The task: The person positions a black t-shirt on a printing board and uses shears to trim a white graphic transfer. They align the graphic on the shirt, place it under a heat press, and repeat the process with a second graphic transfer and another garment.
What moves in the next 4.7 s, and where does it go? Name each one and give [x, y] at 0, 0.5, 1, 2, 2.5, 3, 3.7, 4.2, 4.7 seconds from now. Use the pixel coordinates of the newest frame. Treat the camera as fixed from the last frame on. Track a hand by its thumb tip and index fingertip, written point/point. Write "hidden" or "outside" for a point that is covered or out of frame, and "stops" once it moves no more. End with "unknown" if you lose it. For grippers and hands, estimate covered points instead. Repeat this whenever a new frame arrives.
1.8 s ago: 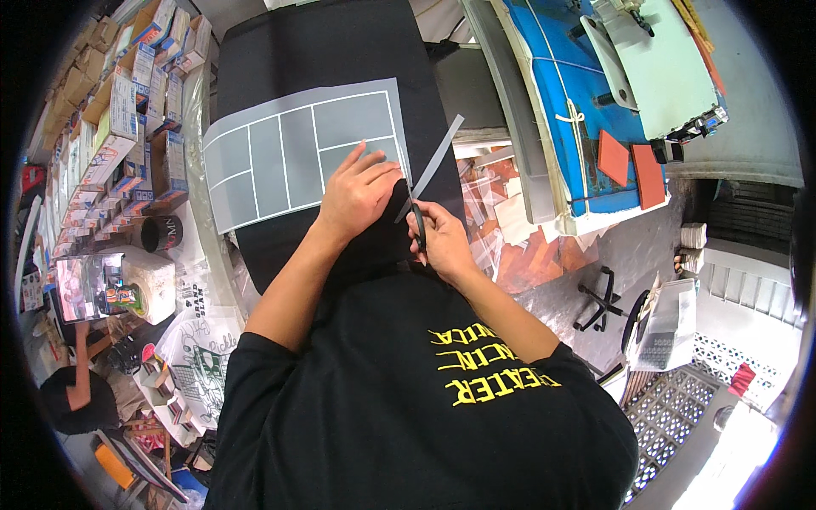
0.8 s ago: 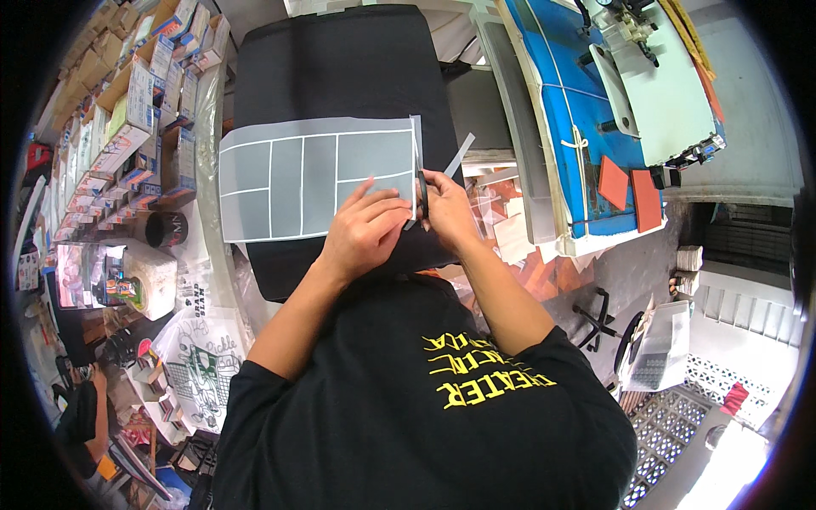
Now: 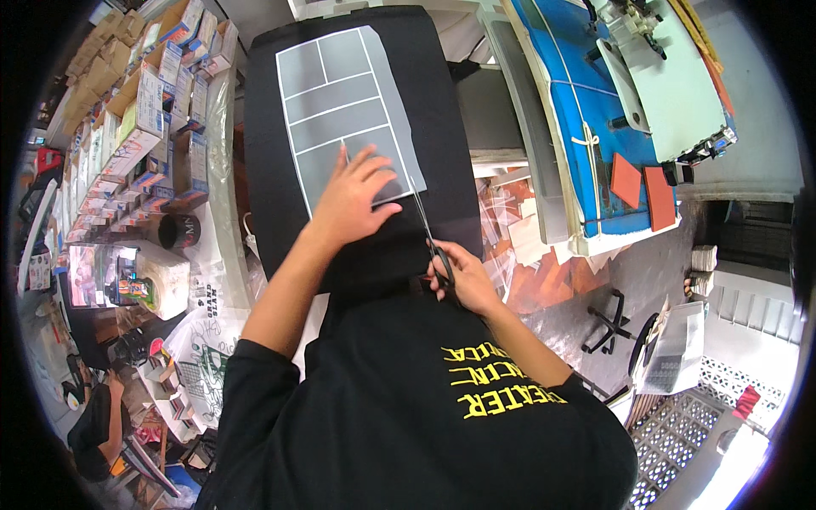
black-handled shears: [431, 242] [429, 244] [425, 228] [416, 187] [409, 159] [404, 140] [398, 120] [406, 115] [527, 167]
white court graphic transfer sheet: [339, 121] [343, 127] [349, 131] [352, 158] [351, 167] [347, 172] [341, 177] stops
left hand: [386, 201]/[389, 175] [401, 201]/[402, 188] [406, 202]/[410, 195] [405, 229]/[408, 222] [401, 244]/[406, 236] [396, 257]/[401, 247] [388, 265]/[392, 257] [367, 269]/[369, 264] [253, 46]/[256, 34]
right hand: [433, 261]/[428, 245] [427, 257]/[424, 239] [420, 237]/[417, 225] [413, 191]/[410, 187] [407, 163]/[404, 160] [403, 141]/[396, 143] [398, 122]/[393, 123] [402, 122]/[405, 121] [523, 186]/[533, 164]

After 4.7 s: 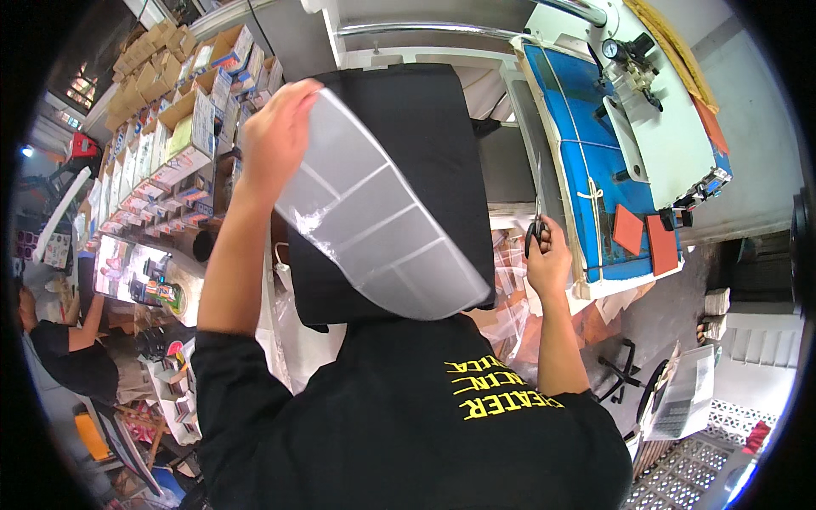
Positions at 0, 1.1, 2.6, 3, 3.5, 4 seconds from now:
black-handled shears: [537, 219] [702, 111] [718, 131] stops
white court graphic transfer sheet: [370, 223] [378, 182] stops
left hand: [312, 99]/[314, 89] [378, 245]/[372, 200] [354, 261]/[354, 232] stops
right hand: [533, 236]/[543, 217] [678, 112]/[685, 99] [426, 252]/[428, 226] stops

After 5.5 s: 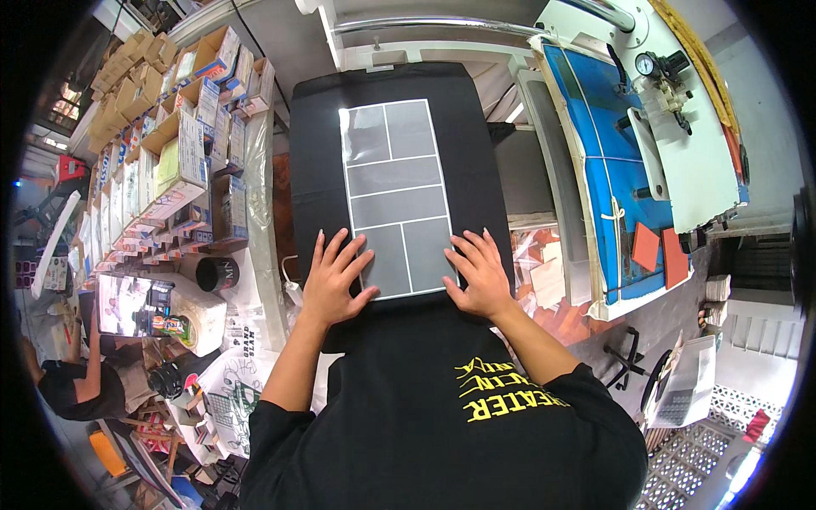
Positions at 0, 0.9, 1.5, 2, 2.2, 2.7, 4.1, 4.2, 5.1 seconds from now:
plain black t-shirt: [400, 201] [404, 203] [395, 202] [394, 198] [399, 200] [394, 212] [405, 221] stops
blue and white heat press head: [643, 182] [643, 182] [643, 182] [643, 182] [643, 182] [643, 182] [642, 178] [638, 176] [462, 250]
left hand: [374, 288]/[371, 255] [243, 164]/[284, 150] [236, 167]/[249, 158] [233, 160]/[249, 151] [280, 199]/[308, 202] [269, 298]/[274, 293] [364, 307]/[361, 290] [364, 307]/[360, 291] [306, 334]/[291, 320]
right hand: [449, 278]/[450, 253] [533, 131]/[515, 124] [539, 122]/[532, 113] [537, 117]/[520, 113] [516, 166]/[495, 177] [552, 250]/[541, 243] [679, 214]/[684, 224] [677, 211]/[682, 223] [497, 277]/[601, 233]

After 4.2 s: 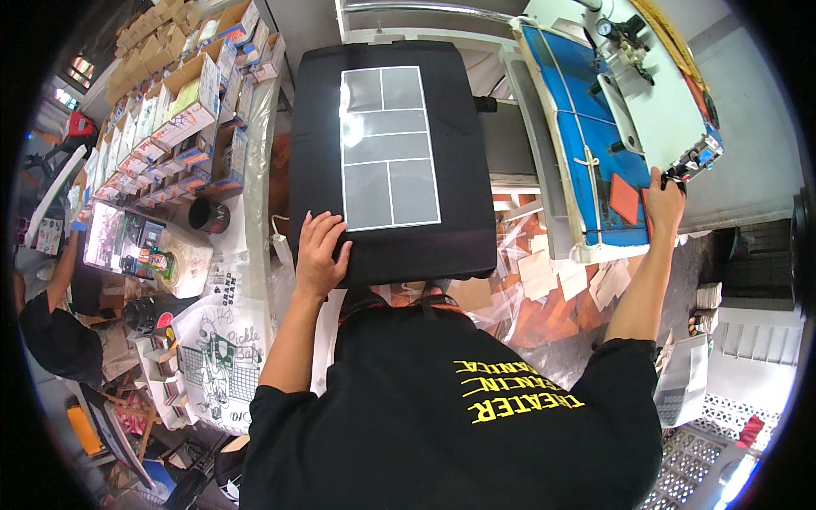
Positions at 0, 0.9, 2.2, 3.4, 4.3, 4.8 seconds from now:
blue and white heat press head: [615, 138] [445, 137] [407, 170] stops
left hand: [347, 244]/[344, 225] [287, 269]/[274, 252] [448, 431]/[451, 431] [492, 495]/[500, 505] [492, 497]/[500, 505] outside
right hand: [655, 168]/[663, 185] [470, 174]/[551, 101] [423, 260]/[420, 230] [492, 501]/[490, 502] outside outside

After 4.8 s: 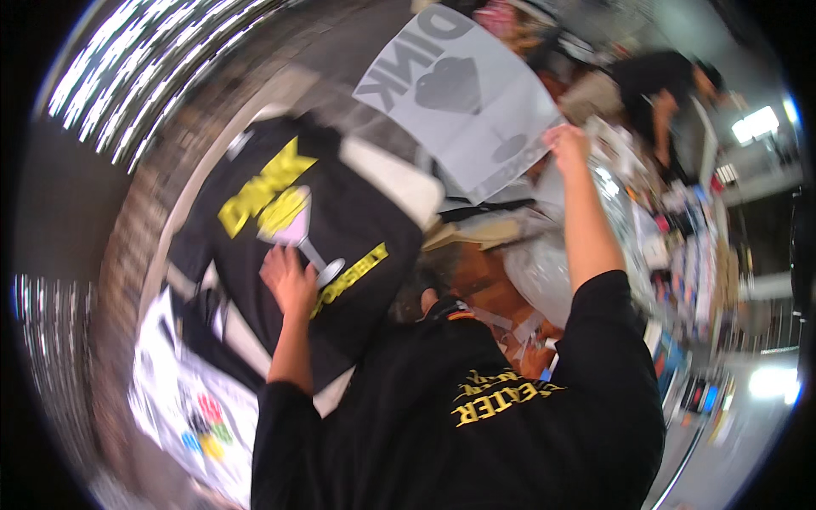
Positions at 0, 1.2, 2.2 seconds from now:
translucent DINK transfer film: [459, 102] [572, 299] [581, 278]
left hand: [308, 268]/[289, 247] [365, 262]/[340, 244] [300, 260]/[299, 253]
right hand: [552, 127]/[551, 126] [581, 349]/[581, 348] [551, 319]/[575, 306]

